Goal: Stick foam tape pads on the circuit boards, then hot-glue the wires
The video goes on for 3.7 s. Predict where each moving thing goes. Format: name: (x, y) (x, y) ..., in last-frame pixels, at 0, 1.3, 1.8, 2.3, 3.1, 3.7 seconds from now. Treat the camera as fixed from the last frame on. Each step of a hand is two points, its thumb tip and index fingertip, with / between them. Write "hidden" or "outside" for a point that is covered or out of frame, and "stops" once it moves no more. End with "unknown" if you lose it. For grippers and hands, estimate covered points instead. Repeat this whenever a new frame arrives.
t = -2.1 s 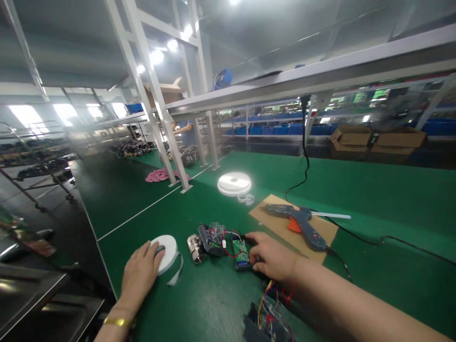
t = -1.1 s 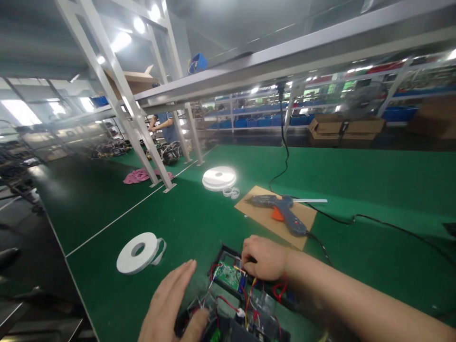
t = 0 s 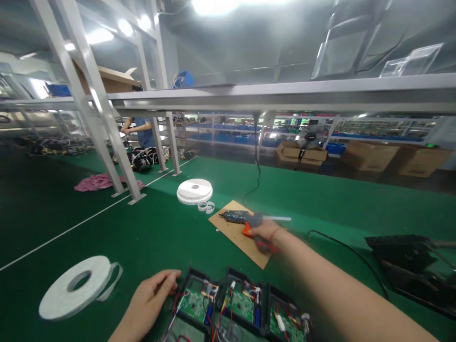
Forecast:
blue hot glue gun with orange trigger: (252, 222) hidden hidden (240, 250) (233, 259) (229, 258)
left hand: (177, 273)/(181, 277) (176, 333)/(186, 293) unknown

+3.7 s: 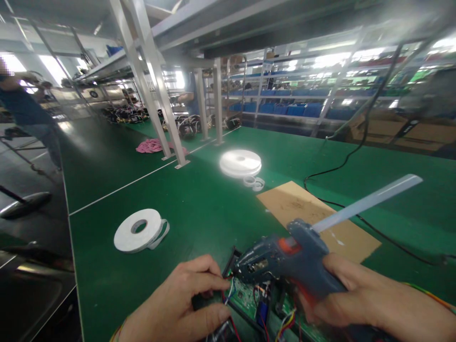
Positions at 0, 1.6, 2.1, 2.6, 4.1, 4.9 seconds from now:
blue hot glue gun with orange trigger: (301, 259) hidden (305, 263) (329, 265) outside outside
left hand: (228, 310)/(235, 303) (228, 310)/(234, 303) (228, 311)/(236, 302) (228, 313)/(234, 295) outside outside

